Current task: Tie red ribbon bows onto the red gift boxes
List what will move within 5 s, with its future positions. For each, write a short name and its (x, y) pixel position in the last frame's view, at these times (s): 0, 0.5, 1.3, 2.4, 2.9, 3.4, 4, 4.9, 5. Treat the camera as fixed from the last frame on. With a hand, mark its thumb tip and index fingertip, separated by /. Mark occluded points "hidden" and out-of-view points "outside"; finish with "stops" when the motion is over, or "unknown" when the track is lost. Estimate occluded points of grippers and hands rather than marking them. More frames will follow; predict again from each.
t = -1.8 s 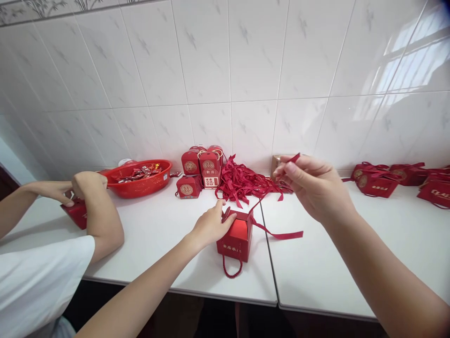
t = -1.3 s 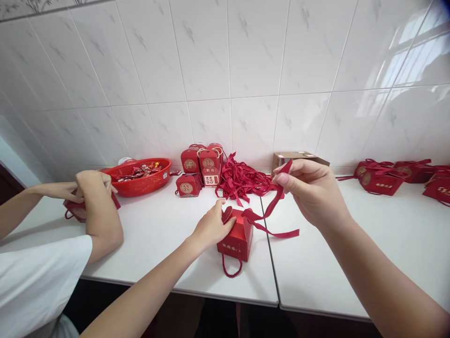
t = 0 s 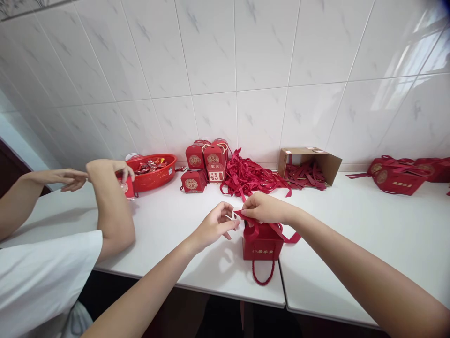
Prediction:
red gift box with rope handle: (262, 239) (262, 241) (260, 238) (259, 233) stops
red satin ribbon: (271, 227) (273, 230) (257, 213) (260, 223) (250, 220) (251, 218) (251, 212) (257, 180) (259, 179)
left hand: (242, 221)/(235, 214) (236, 212)/(235, 219) (247, 210)/(242, 215) (246, 221)/(234, 227) unknown
right hand: (246, 215)/(256, 221) (242, 219)/(245, 226) (267, 215)/(277, 221) (272, 221)/(282, 226) (273, 221)/(283, 233) (276, 218)/(288, 228) (283, 209)/(276, 218) (279, 152)/(274, 154) (276, 149)/(272, 155)

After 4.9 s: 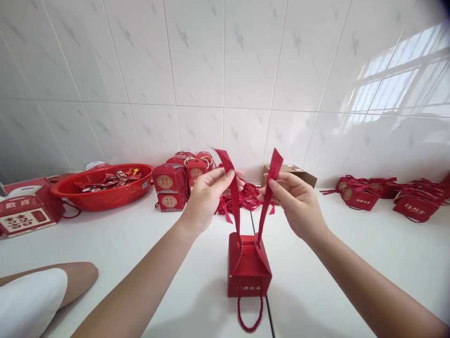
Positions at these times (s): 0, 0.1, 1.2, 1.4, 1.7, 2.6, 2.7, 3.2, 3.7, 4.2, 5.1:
red gift box with rope handle: (248, 267) (248, 267) (248, 267) (248, 267) (248, 267) (248, 267) (248, 266) (246, 270) (244, 270) (240, 271) (247, 265)
red satin ribbon: (250, 211) (252, 211) (250, 215) (246, 244) (249, 246) (248, 248) (247, 247) (244, 250) (242, 253) (240, 254) (242, 243)
left hand: (236, 171)/(244, 174) (240, 168)/(249, 176) (215, 211)/(217, 221) (179, 237)/(173, 255) (223, 241)/(219, 245) (226, 263)/(225, 269) (236, 248)/(239, 259) (236, 252)/(249, 252) (233, 252)/(240, 256) (226, 245)/(222, 256) (218, 249)/(219, 235)
right hand: (272, 181)/(267, 182) (270, 179)/(265, 182) (294, 214)/(286, 214) (321, 239)/(327, 251) (288, 237)/(281, 231) (276, 243)/(282, 258) (269, 236)/(272, 250) (248, 254)/(248, 259) (255, 260)/(255, 260) (265, 251)/(269, 257) (255, 281)/(243, 244)

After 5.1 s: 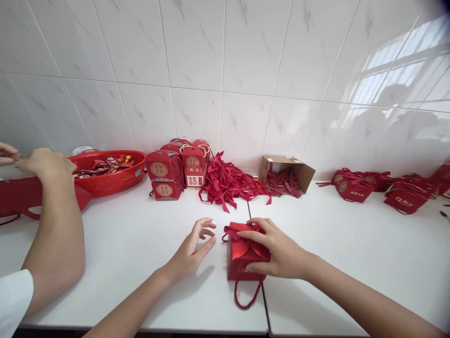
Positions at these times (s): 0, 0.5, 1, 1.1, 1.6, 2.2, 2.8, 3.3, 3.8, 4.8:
red gift box with rope handle: (246, 254) (418, 215) (418, 215) (418, 215) hidden hidden hidden hidden hidden hidden
red satin ribbon: (240, 232) (424, 203) (424, 203) hidden hidden hidden hidden hidden hidden hidden
red gift box with gold lettering: (163, 167) (163, 167) (163, 167) (163, 167) (163, 167) (163, 167) (164, 167) (168, 161) (224, 229) (228, 217)
red satin ribbon: hidden hidden hidden hidden (232, 205) (276, 176) hidden hidden (290, 214) (254, 243)
left hand: (214, 238)/(214, 224) (217, 246)/(217, 229) (224, 221)/(227, 207) (227, 216)/(233, 206) (230, 221)/(235, 213) (215, 211)/(220, 205) (178, 176)/(144, 169) (178, 173)/(156, 166) (210, 257)/(212, 209) (229, 243)/(227, 268)
right hand: (251, 269)/(239, 233) (314, 229)/(317, 220) (263, 248)/(256, 240) (251, 239)/(242, 230) (235, 197)/(227, 198) (323, 161)/(317, 150) unknown

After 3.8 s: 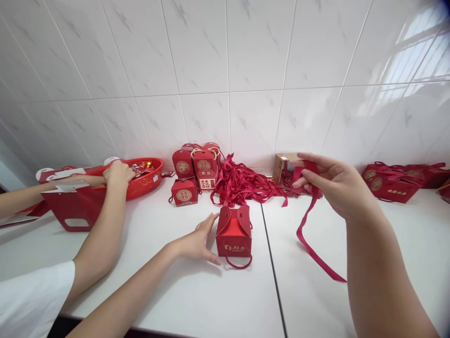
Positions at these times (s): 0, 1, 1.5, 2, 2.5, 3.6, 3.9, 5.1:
red gift box with gold lettering: (234, 234) (233, 225) (233, 225) (235, 235) (235, 234) (232, 236) (234, 236) (241, 241)
red satin ribbon: (306, 221) (263, 255) (255, 286) (267, 264) (257, 251) (254, 236) (251, 218) (239, 218)
left hand: (222, 262)/(223, 212) (236, 253)/(234, 280) (245, 247)/(241, 267) (240, 217)/(230, 230) (235, 220)/(241, 213) (231, 215)/(229, 208) (223, 206)/(222, 205) (216, 223)/(207, 226)
right hand: (302, 169)/(296, 156) (280, 268)/(258, 269) (239, 250)/(225, 240) (251, 224)/(260, 233) (246, 212)/(261, 222) (256, 186)/(254, 192) (279, 174)/(272, 184) (245, 203)/(243, 208)

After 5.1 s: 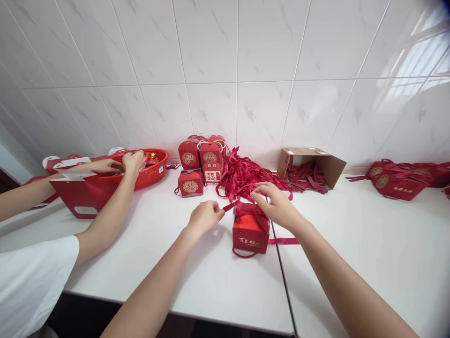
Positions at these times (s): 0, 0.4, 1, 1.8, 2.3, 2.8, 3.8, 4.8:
red gift box with gold lettering: (250, 230) (251, 228) (249, 237) (246, 238) stops
red satin ribbon: (247, 208) (241, 210) (250, 214) (245, 223) (245, 218) (244, 213) (247, 192) (242, 189)
left hand: (223, 213)/(214, 215) (229, 200)/(227, 203) (232, 212)/(218, 227) (228, 226)/(227, 232) (216, 231)/(214, 239) (205, 203)/(203, 198) (221, 142)/(230, 151) (235, 180)/(233, 192)
right hand: (254, 194)/(252, 199) (263, 213)/(259, 211) (273, 206)/(276, 210) (264, 219)/(270, 223) (275, 214)/(282, 235) (294, 192)/(287, 194) (275, 145)/(268, 154) (255, 180)/(244, 185)

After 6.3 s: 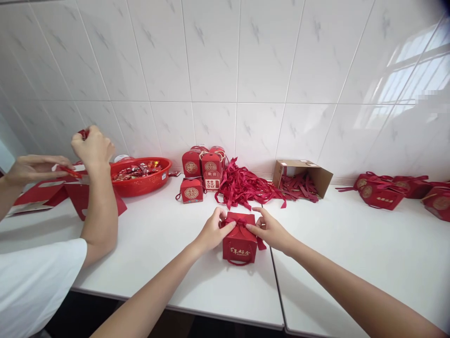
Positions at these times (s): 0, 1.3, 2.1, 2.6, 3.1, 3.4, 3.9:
red gift box with gold lettering: (240, 239) (245, 250) (243, 248) (246, 247) stops
red satin ribbon: (240, 223) (244, 226) (245, 228) (245, 231) stops
left hand: (235, 221)/(227, 221) (236, 229)/(245, 229) (242, 229)/(247, 234) (230, 226)/(229, 232) (238, 229)/(226, 239) (234, 226)/(224, 239) (233, 228)/(228, 234)
right hand: (247, 224)/(250, 210) (244, 229)/(244, 233) (250, 234)/(253, 236) (262, 230)/(262, 231) (265, 230)/(264, 234) (265, 232)/(264, 235) (256, 262)/(246, 229)

